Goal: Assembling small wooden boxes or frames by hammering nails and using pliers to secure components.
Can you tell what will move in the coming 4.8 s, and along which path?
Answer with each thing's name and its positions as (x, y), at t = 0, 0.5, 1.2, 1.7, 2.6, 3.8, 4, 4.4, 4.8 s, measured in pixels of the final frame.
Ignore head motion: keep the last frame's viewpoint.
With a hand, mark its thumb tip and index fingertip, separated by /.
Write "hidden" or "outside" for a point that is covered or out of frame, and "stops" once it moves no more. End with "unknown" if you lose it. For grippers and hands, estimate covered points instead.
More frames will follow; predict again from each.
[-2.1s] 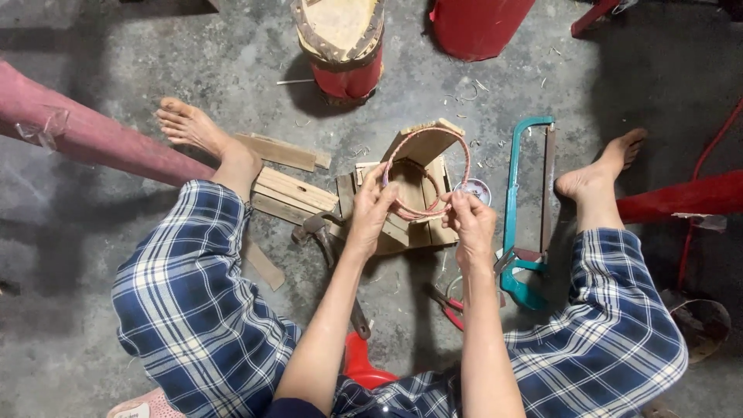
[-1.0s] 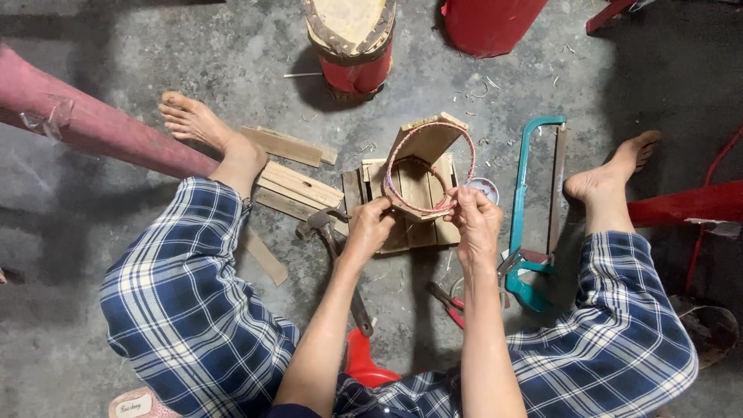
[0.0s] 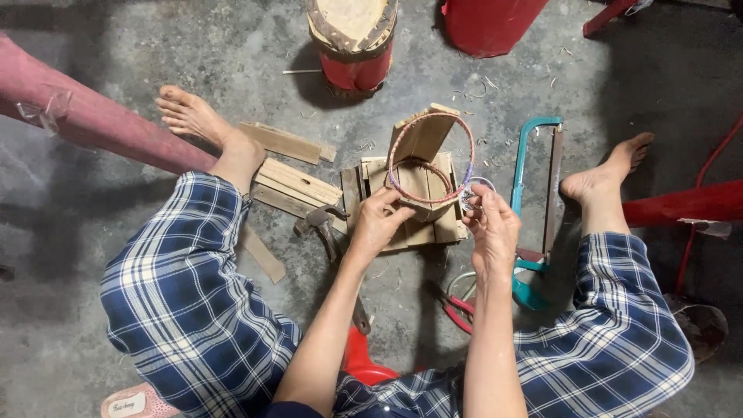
wooden slat frame with red hoops: (426, 165) (434, 170) (433, 174) (418, 159) (406, 171) (409, 174) (410, 174) (400, 175) (393, 168)
left hand: (410, 214)/(411, 201) (428, 220)/(428, 207) (418, 202)/(415, 205) (399, 216)/(396, 213) (390, 228)/(379, 223) (390, 227)/(388, 216) (393, 225)/(389, 217) (390, 221)/(386, 219) (387, 222)/(388, 221)
right hand: (489, 192)/(477, 188) (472, 193)/(470, 189) (466, 202)/(465, 200) (439, 218)/(442, 212) (444, 244)/(446, 231) (418, 231)/(418, 243) (415, 232)/(416, 243) (416, 242)/(414, 241) (463, 257)/(465, 254)

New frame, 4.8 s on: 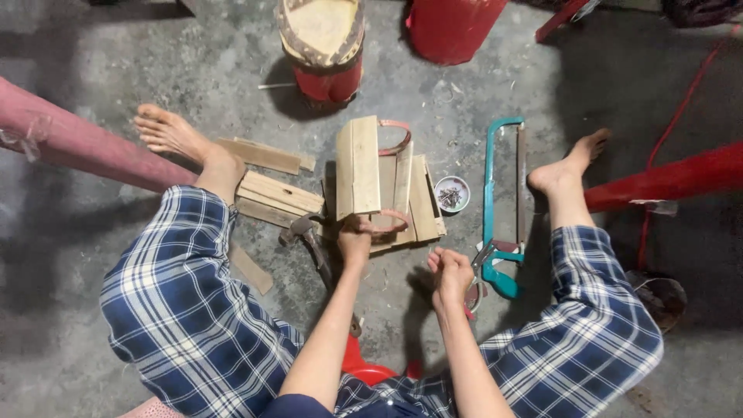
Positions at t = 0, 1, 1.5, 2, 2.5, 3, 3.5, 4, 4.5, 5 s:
wooden slat frame with red hoops: (371, 174) (374, 188) (372, 181) (383, 189) (388, 184) (391, 186) (385, 182) (388, 181) (389, 183) (394, 188)
left hand: (370, 226)/(370, 226) (376, 240)/(375, 229) (376, 229)/(374, 217) (379, 225)/(382, 211) (378, 224)/(379, 212) (372, 237)/(372, 234) (370, 229)/(366, 228) (376, 232)/(376, 233) (384, 242)/(369, 237) (383, 246)/(381, 234)
right hand: (444, 253)/(446, 250) (451, 242)/(445, 237) (418, 203)/(417, 217) (422, 202)/(421, 218) (416, 217)/(414, 224) (411, 232)/(409, 230) (430, 235)/(426, 225) (424, 237)/(428, 231) stops

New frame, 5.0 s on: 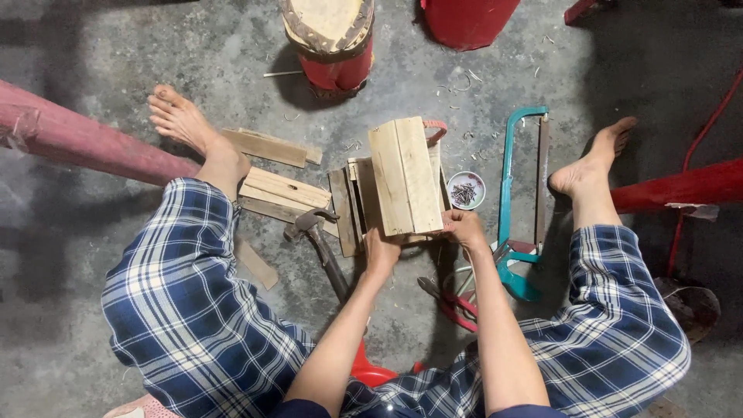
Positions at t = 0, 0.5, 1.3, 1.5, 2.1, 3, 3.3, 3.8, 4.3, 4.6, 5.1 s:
left hand: (395, 239)/(394, 226) (404, 237)/(396, 234) (393, 226)/(380, 207) (391, 230)/(378, 215) (401, 217)/(388, 209) (391, 225)/(390, 222) (389, 226)/(385, 223) (393, 224)/(377, 216) (400, 228)/(381, 218) (400, 226)/(386, 220) (397, 217)/(402, 219)
right hand: (437, 225)/(441, 217) (437, 222)/(442, 215) (423, 221)/(424, 223) (424, 222)/(426, 223) (432, 214)/(434, 216) (434, 213)/(438, 212) (435, 210)/(438, 212) (437, 208)/(440, 207) (441, 207)/(440, 206) (440, 207)/(443, 202) (446, 197)/(442, 201)

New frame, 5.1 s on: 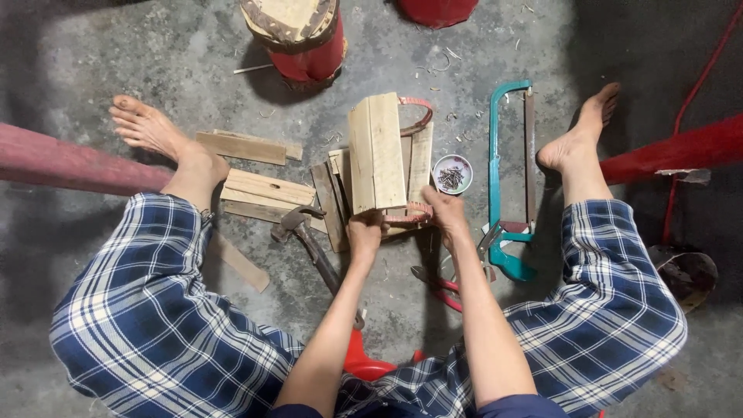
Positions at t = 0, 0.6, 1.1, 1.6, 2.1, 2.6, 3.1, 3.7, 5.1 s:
wooden slat frame with red hoops: (388, 159) (381, 203) (356, 241) (391, 242) (403, 242) (398, 237) stops
left hand: (380, 215)/(385, 217) (315, 169)/(324, 161) (354, 202)/(359, 180) (394, 216)/(397, 197) (398, 205)/(398, 197) (394, 202)/(393, 196) (398, 200)/(395, 197) (410, 210)/(399, 207) (398, 220)/(399, 209)
right hand: (429, 190)/(426, 195) (412, 210)/(415, 217) (400, 226)/(398, 223) (411, 205)/(407, 193) (421, 196)/(421, 204) (406, 201)/(409, 189) (415, 198)/(413, 200) (412, 202)/(407, 198) (418, 211)/(413, 192)

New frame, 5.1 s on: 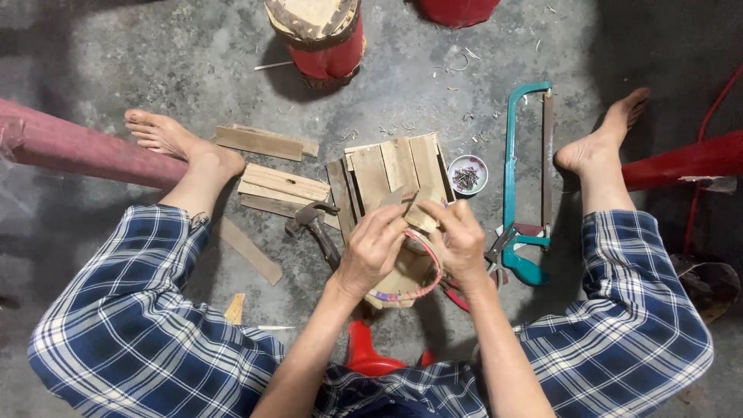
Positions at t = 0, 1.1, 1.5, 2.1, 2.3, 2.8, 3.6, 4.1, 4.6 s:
wooden slat frame with red hoops: (406, 250) (408, 249) (410, 249) (412, 248) (412, 248) (414, 248) (420, 246) (406, 230) (410, 208)
left hand: (407, 230)/(408, 219) (413, 218)/(421, 197) (416, 217)/(424, 200) (419, 215)/(429, 195) (421, 215)/(432, 193) (419, 209)/(432, 190) (419, 208)/(433, 196) (402, 191)/(404, 176) (413, 168)/(412, 155)
right hand: (428, 222)/(423, 202) (423, 226)/(423, 206) (424, 221)/(424, 205) (429, 220)/(431, 200) (433, 219)/(433, 200) (433, 214)/(433, 198) (493, 197)/(486, 169) (452, 207)/(446, 203) (494, 196)/(493, 194)

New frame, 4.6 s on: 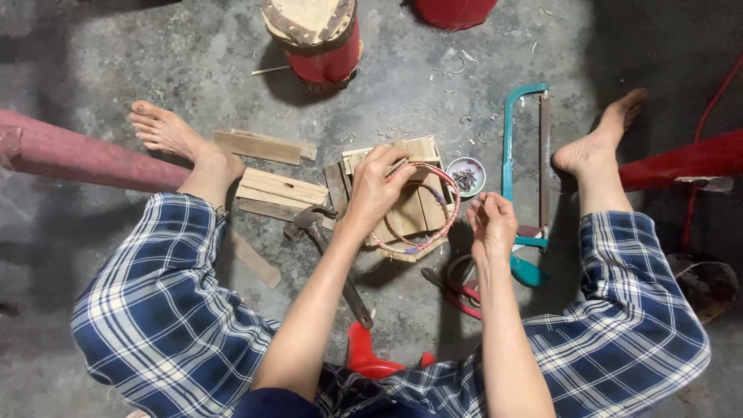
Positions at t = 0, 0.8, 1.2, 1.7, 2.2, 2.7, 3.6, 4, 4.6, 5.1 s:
wooden slat frame with red hoops: (411, 209) (376, 203) (368, 217) (374, 217) (393, 205) (401, 167) (393, 182) (399, 185) (405, 178) (403, 176)
left hand: (413, 170)/(411, 157) (363, 154)/(365, 142) (352, 169)/(362, 158) (372, 172)/(384, 164) (443, 177)/(446, 184) (408, 240)/(374, 231) (370, 244)/(384, 227) (375, 247)/(385, 228) (380, 242)/(385, 238) (376, 241)/(383, 234)
right hand: (492, 196)/(491, 194) (447, 216)/(449, 210) (419, 219)/(420, 218) (439, 189)/(439, 190) (437, 197)/(432, 197) (417, 214)/(417, 212) (445, 211)/(437, 208) (423, 204)/(425, 197) (457, 196)/(455, 182) (463, 291)/(463, 275)

